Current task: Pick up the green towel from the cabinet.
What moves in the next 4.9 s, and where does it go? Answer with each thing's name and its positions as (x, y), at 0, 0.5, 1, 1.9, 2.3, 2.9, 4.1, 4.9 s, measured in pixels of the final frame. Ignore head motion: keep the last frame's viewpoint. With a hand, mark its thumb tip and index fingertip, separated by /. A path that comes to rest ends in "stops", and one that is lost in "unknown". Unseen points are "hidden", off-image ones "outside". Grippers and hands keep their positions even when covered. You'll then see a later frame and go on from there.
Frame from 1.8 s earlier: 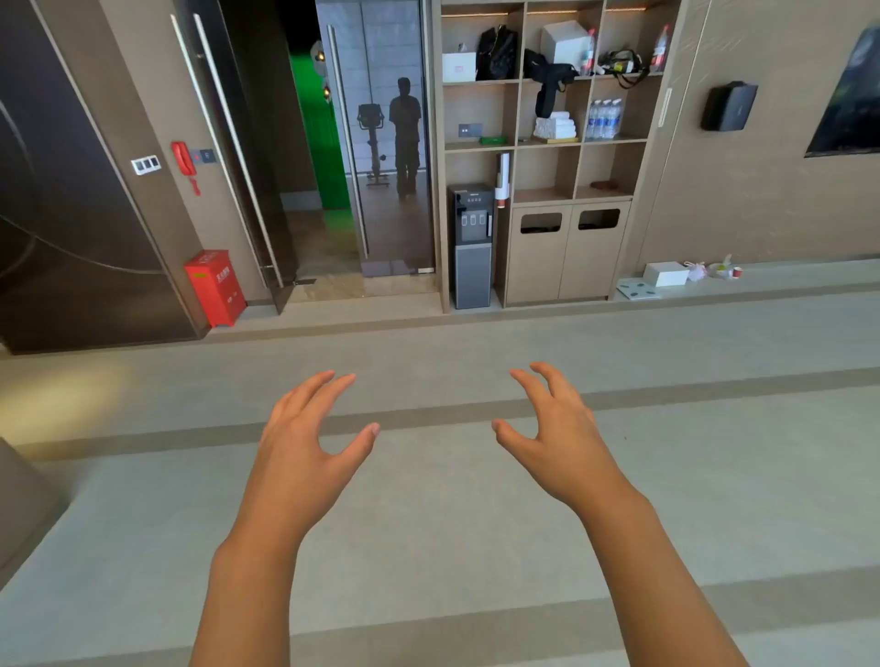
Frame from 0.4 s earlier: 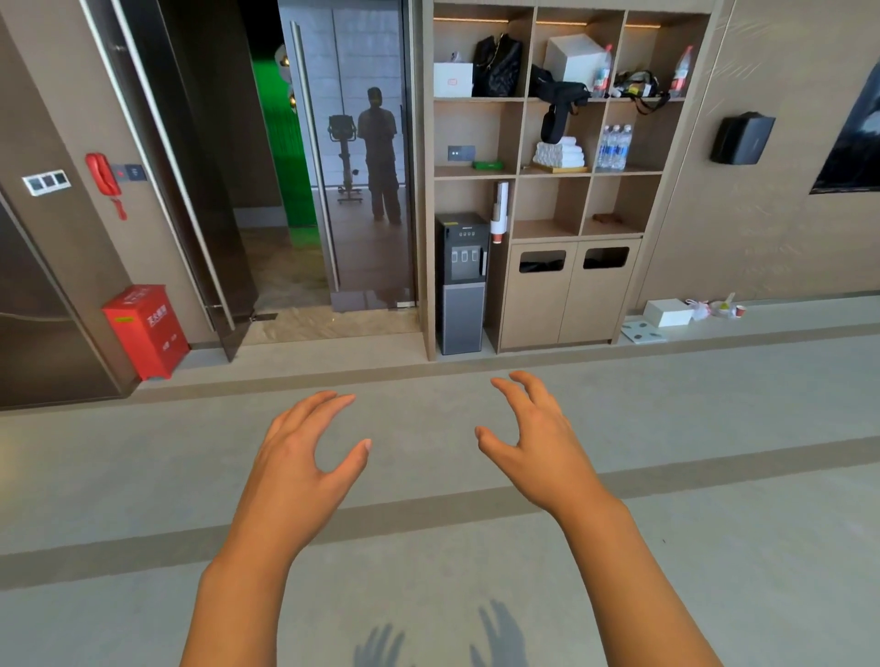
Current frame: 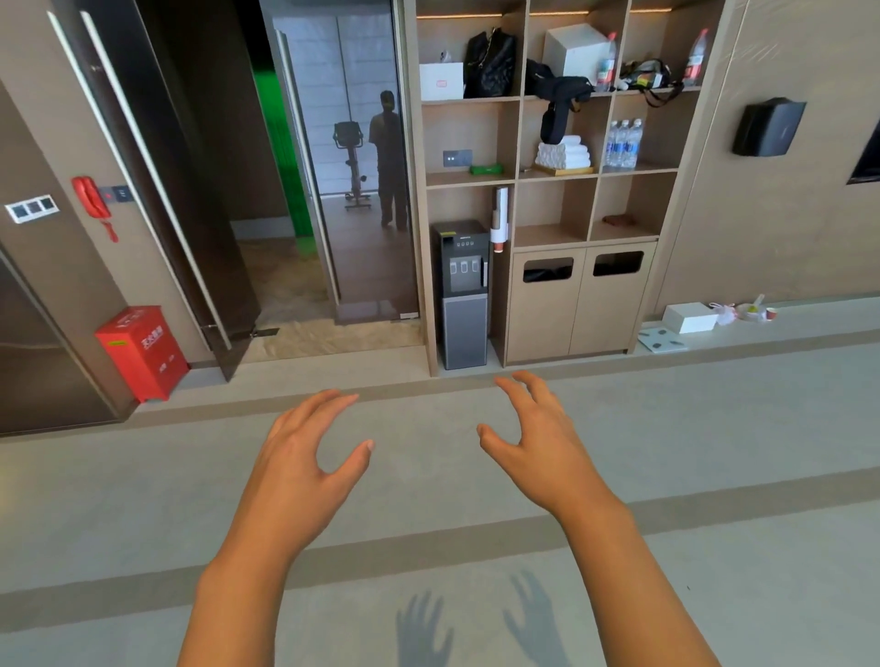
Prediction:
left hand: (368, 443)/(358, 395) (434, 364)/(428, 332) (421, 291)/(418, 269) (444, 235)/(443, 221) (467, 222)/(464, 210) (460, 199)/(457, 193) (461, 180)/(460, 174) (471, 162)/(471, 155)
right hand: (480, 420)/(498, 371) (514, 365)/(528, 333) (478, 293)/(491, 273) (484, 236)/(491, 222) (503, 225)/(509, 214) (490, 207)/(496, 198) (483, 178)/(484, 172) (489, 167)/(490, 162)

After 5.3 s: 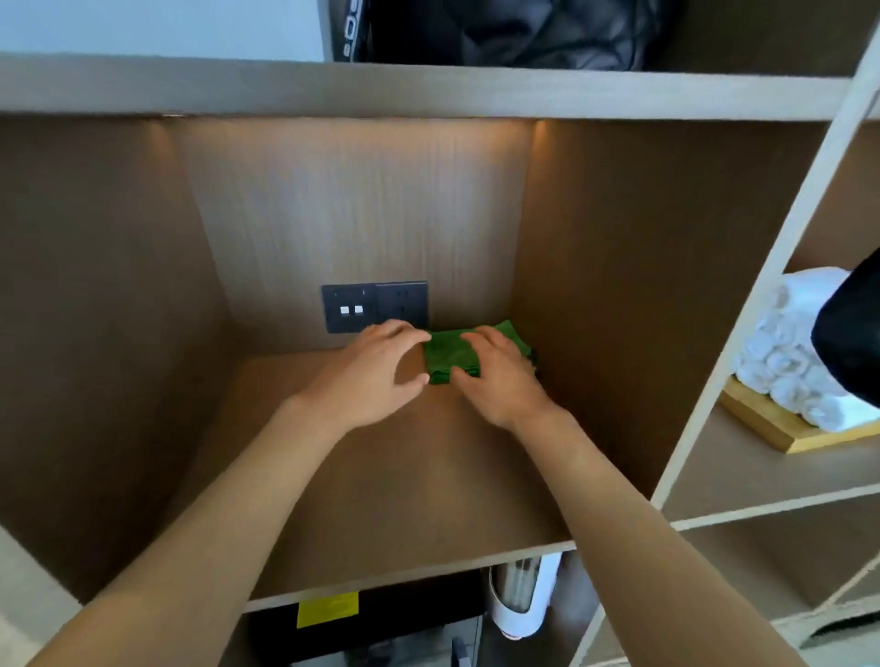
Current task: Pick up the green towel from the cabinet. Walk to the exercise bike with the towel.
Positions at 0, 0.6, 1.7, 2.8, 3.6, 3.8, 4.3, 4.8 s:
green towel: (470, 352) (476, 349) (460, 413) (483, 529) outside hidden hidden hidden
left hand: (430, 372)/(431, 329) (440, 392)/(439, 341) (446, 417)/(446, 390) (461, 585)/(460, 538) outside unknown
right hand: (453, 366)/(465, 332) (454, 374)/(464, 350) (460, 409)/(466, 379) (502, 560)/(492, 501) outside unknown

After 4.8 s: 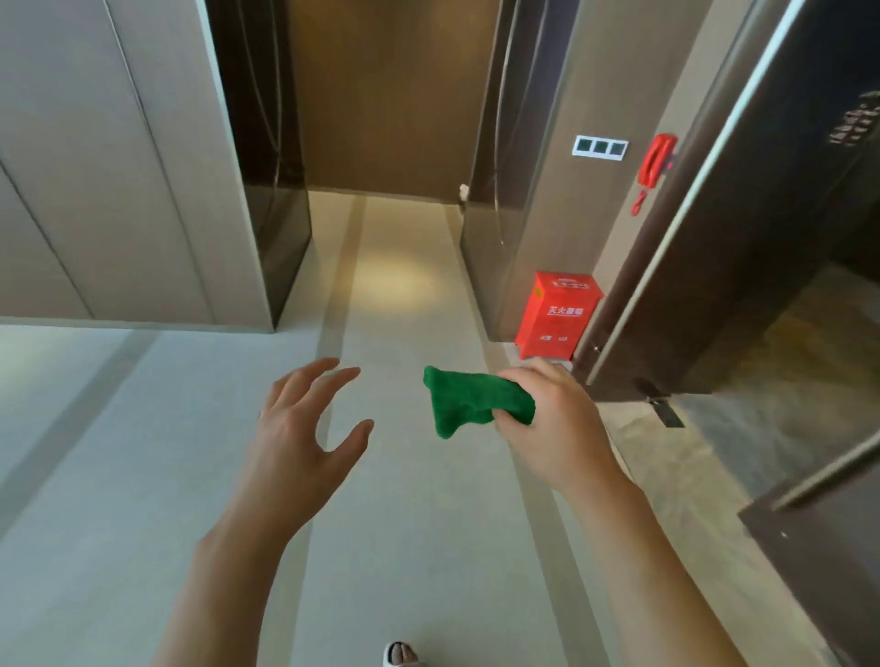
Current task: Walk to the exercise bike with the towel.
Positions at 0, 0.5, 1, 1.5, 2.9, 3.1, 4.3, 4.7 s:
green towel: (474, 397) (353, 312) (196, 298) outside outside outside outside outside
left hand: (369, 425)/(358, 373) (262, 327)/(243, 289) (106, 326)/(84, 293) outside outside outside outside outside
right hand: (501, 412)/(494, 383) (373, 319)/(368, 299) (220, 300)/(210, 286) outside outside outside outside outside

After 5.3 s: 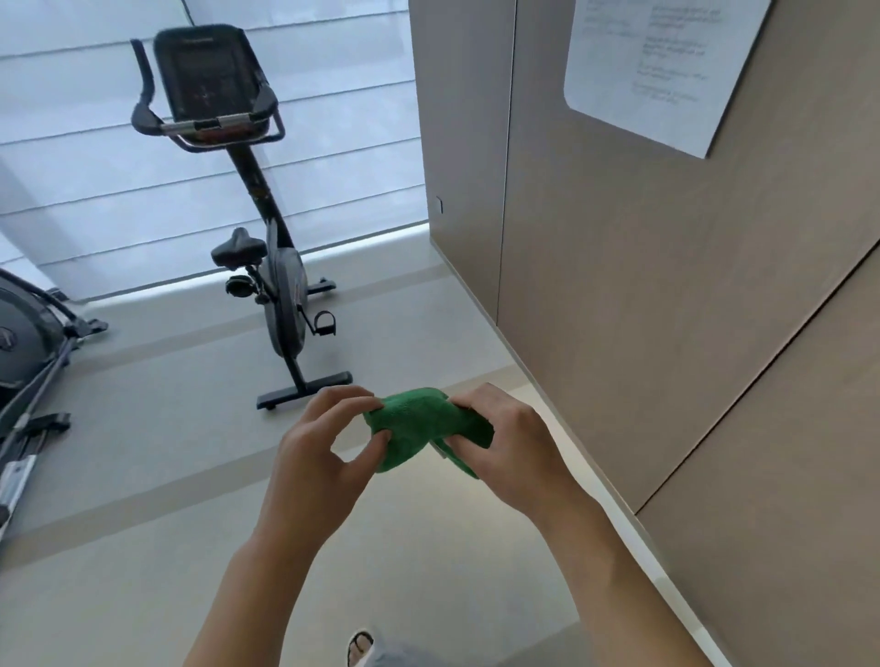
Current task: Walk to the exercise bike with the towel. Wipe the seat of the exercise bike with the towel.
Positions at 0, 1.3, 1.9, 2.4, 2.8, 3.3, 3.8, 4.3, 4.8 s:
green towel: (426, 425) (272, 233) (261, 219) (212, 203) (192, 213) (214, 199) (233, 200) (228, 218) (227, 235)
left hand: (381, 439)/(382, 408) (242, 228)/(248, 212) (236, 214)/(243, 198) (190, 195)/(195, 181) (170, 212)/(174, 197) (184, 195)/(187, 186) (205, 205)/(201, 199) (212, 235)/(213, 230) (214, 249)/(218, 243)
right hand: (450, 436)/(445, 412) (280, 242)/(278, 232) (269, 225)/(263, 215) (222, 211)/(214, 199) (202, 215)/(194, 209) (221, 196)/(215, 193) (236, 197)/(235, 193) (232, 217)/(232, 208) (230, 234)/(231, 228)

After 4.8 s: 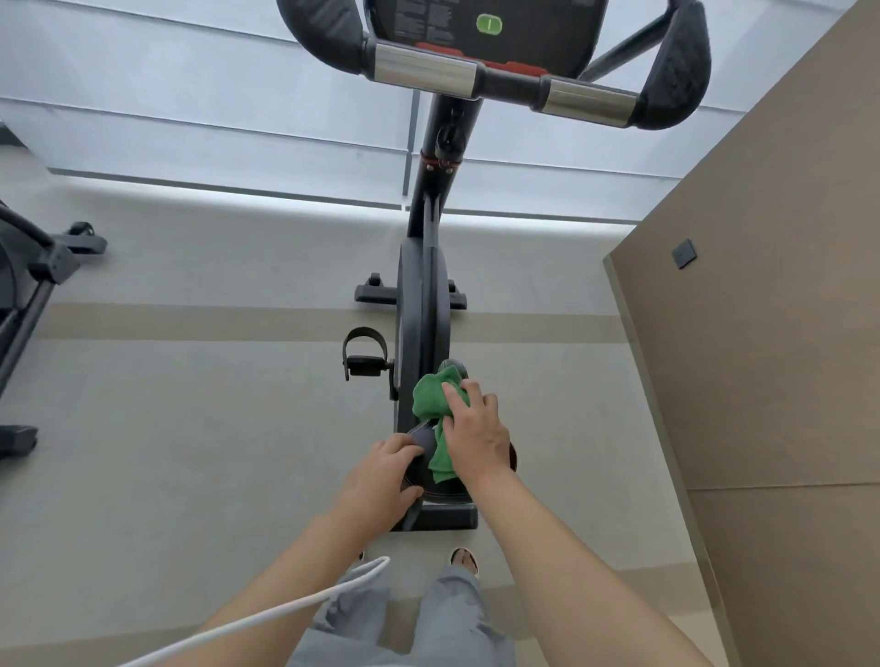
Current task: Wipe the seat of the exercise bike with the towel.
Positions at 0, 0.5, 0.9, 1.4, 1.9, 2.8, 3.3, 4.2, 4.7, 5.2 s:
green towel: (440, 410) (460, 475) (459, 375) (469, 469) (479, 442) (426, 454) (423, 465) (414, 449) (422, 450) (436, 404)
left hand: (420, 484)/(422, 443) (404, 461)/(414, 437) (420, 472)/(402, 421) (424, 488)/(400, 435) (426, 486)/(402, 441) (419, 490)/(404, 449) (381, 467)/(388, 437) (363, 470)/(380, 452) (375, 467)/(394, 454) (423, 486)/(419, 450)
right hand: (450, 418)/(449, 385) (472, 483)/(464, 452) (468, 378)/(471, 342) (481, 492)/(471, 454) (495, 451)/(488, 418) (429, 476)/(425, 437) (437, 500)/(427, 459) (419, 468)/(410, 431) (436, 461)/(423, 429) (447, 394)/(447, 362)

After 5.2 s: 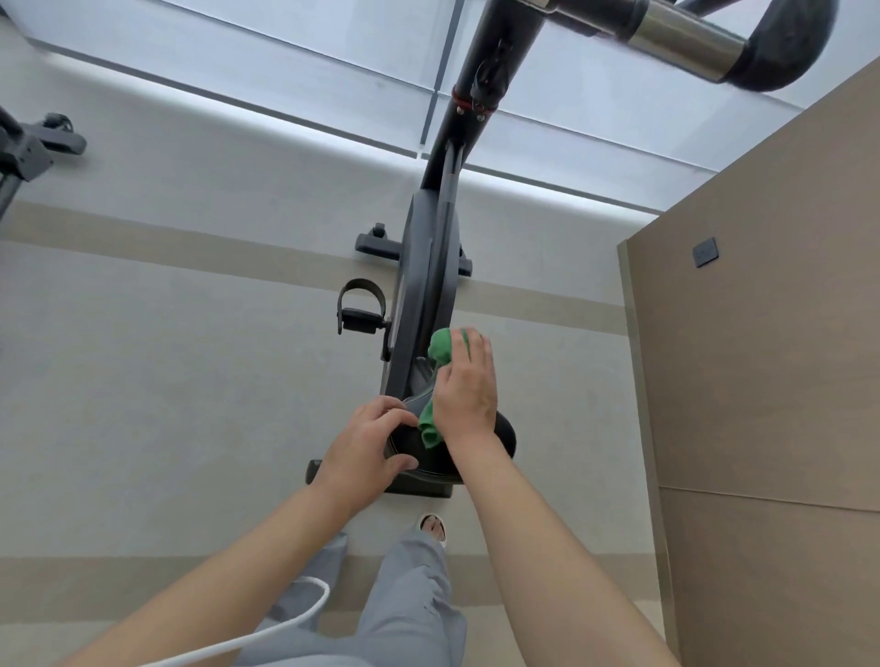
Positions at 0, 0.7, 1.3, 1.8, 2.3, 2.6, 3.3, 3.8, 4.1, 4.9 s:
green towel: (439, 375) (441, 382) (434, 349) (456, 426) (457, 366) (473, 409) (488, 421) (501, 445) (495, 453) (397, 443)
left hand: (414, 461)/(415, 423) (416, 463)/(413, 431) (416, 458)/(413, 425) (416, 460)/(414, 427) (427, 462)/(417, 421) (425, 463)/(416, 423) (426, 463)/(417, 422) (427, 463)/(417, 422) (425, 464)/(416, 424) (322, 455)/(340, 436)
right hand: (452, 366)/(457, 331) (447, 386)/(448, 349) (437, 327)/(442, 313) (467, 407)/(481, 377) (477, 329)/(476, 337) (479, 378)/(481, 382) (491, 380)/(490, 394) (521, 427)/(522, 415) (511, 449)/(523, 426) (395, 457)/(380, 418)

